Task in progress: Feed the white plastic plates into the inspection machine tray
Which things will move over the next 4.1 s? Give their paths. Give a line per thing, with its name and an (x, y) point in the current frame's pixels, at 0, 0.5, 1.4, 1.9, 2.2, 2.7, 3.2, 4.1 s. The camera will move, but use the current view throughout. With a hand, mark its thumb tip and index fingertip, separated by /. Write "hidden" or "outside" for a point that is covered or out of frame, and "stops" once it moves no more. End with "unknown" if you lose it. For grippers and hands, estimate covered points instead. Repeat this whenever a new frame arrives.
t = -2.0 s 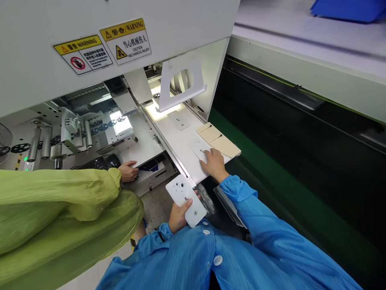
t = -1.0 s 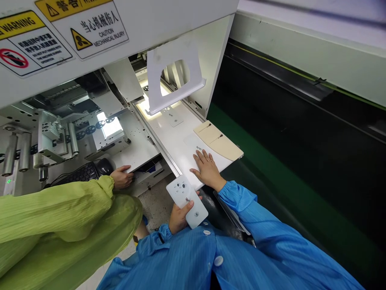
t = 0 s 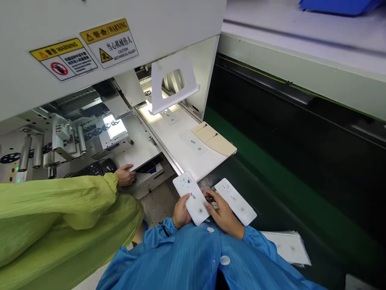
stack of white plastic plates: (192, 197) (209, 219) (237, 268) (232, 260) (231, 261) (226, 258) stops
white plastic plate: hidden hidden hidden hidden hidden (235, 251) (240, 246) (240, 245)
left hand: (191, 193)/(200, 189) (215, 230)/(215, 209) outside/(216, 229) (242, 289)/(240, 249) (238, 283)/(239, 245) (239, 277)/(232, 238) (241, 267)/(233, 229) (244, 267)/(241, 239)
right hand: (206, 202)/(203, 191) (216, 242)/(219, 223) outside/(244, 270) outside/(240, 264) (241, 276)/(242, 248) (247, 264)/(243, 246) (258, 258)/(253, 237) (241, 264)/(244, 235)

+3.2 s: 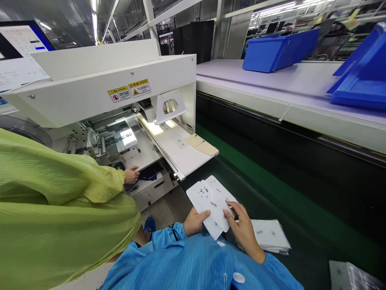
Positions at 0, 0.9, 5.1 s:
stack of white plastic plates: (204, 210) (204, 210) (126, 224)
left hand: (210, 212)/(210, 197) (212, 211)/(214, 201) (129, 219)/(123, 218)
right hand: (225, 210)/(224, 202) (215, 219)/(217, 200) (141, 223)/(135, 210)

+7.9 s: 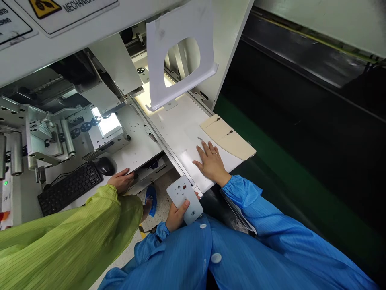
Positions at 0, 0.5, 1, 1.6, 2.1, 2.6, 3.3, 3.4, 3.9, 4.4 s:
stack of white plastic plates: (185, 201) (185, 201) (185, 201) (188, 203) (192, 229) (182, 256) (180, 245) (180, 247) (186, 243) (188, 233)
white plastic plate: (201, 142) (201, 141) (201, 141) (193, 141) stops
white plastic plate: hidden hidden hidden hidden hidden (198, 243) (196, 229) (195, 228) (202, 212) (218, 198)
left hand: (188, 198)/(188, 187) (188, 201)/(193, 191) (189, 201)/(194, 194) (182, 198)/(186, 190) (191, 230)/(198, 215) (190, 257)/(190, 228) (186, 246)/(185, 220) (186, 246)/(186, 222) (187, 241)/(190, 217) (191, 234)/(193, 215)
right hand: (194, 160)/(198, 147) (193, 159)/(197, 145) (193, 160)/(197, 146) (203, 202)/(199, 194) (207, 237)/(203, 223) (211, 251)/(209, 238) (204, 247)/(203, 225) (204, 244)/(204, 223) (208, 232)/(207, 211) (219, 217)/(221, 196)

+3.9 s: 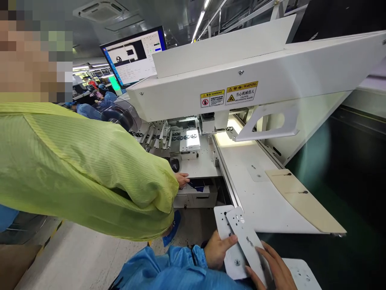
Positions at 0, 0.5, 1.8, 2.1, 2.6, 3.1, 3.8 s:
stack of white plastic plates: (231, 244) (234, 241) (232, 235) stops
white plastic plate: (249, 243) (274, 236) (280, 204) (281, 203) (279, 198) (278, 194) (277, 190)
right hand: (251, 268)/(255, 247) (271, 255)/(279, 241) (260, 222)/(265, 210) (259, 218)/(266, 208) unknown

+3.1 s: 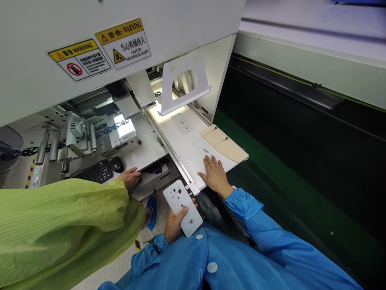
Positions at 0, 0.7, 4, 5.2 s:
white plastic plate: (207, 152) (204, 151) (190, 135) (190, 135)
left hand: (189, 206)/(191, 198) (187, 206)/(190, 199) (183, 211)/(186, 198) (187, 200)/(190, 196)
right hand: (199, 171)/(204, 159) (198, 175)/(200, 163) (200, 217)/(199, 197) (203, 217)/(203, 198)

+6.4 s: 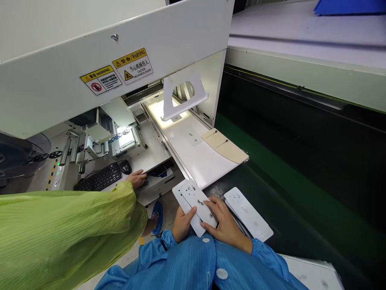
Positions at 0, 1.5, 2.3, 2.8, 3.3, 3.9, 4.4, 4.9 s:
stack of white plastic plates: (189, 210) outside (214, 252) (190, 234) (174, 234) (181, 222) (180, 219) (182, 222)
white plastic plate: (200, 204) (193, 261) (227, 235) hidden hidden (205, 172) (204, 162) (206, 162)
left hand: (195, 206)/(195, 199) outside/(185, 272) (218, 262)/(217, 245) (194, 245)/(197, 231) (173, 244)/(183, 230) (181, 227)/(188, 220) (180, 223)/(187, 217) (182, 225)/(188, 217)
right hand: (202, 222)/(203, 202) outside/(199, 259) (232, 257)/(232, 233) unknown

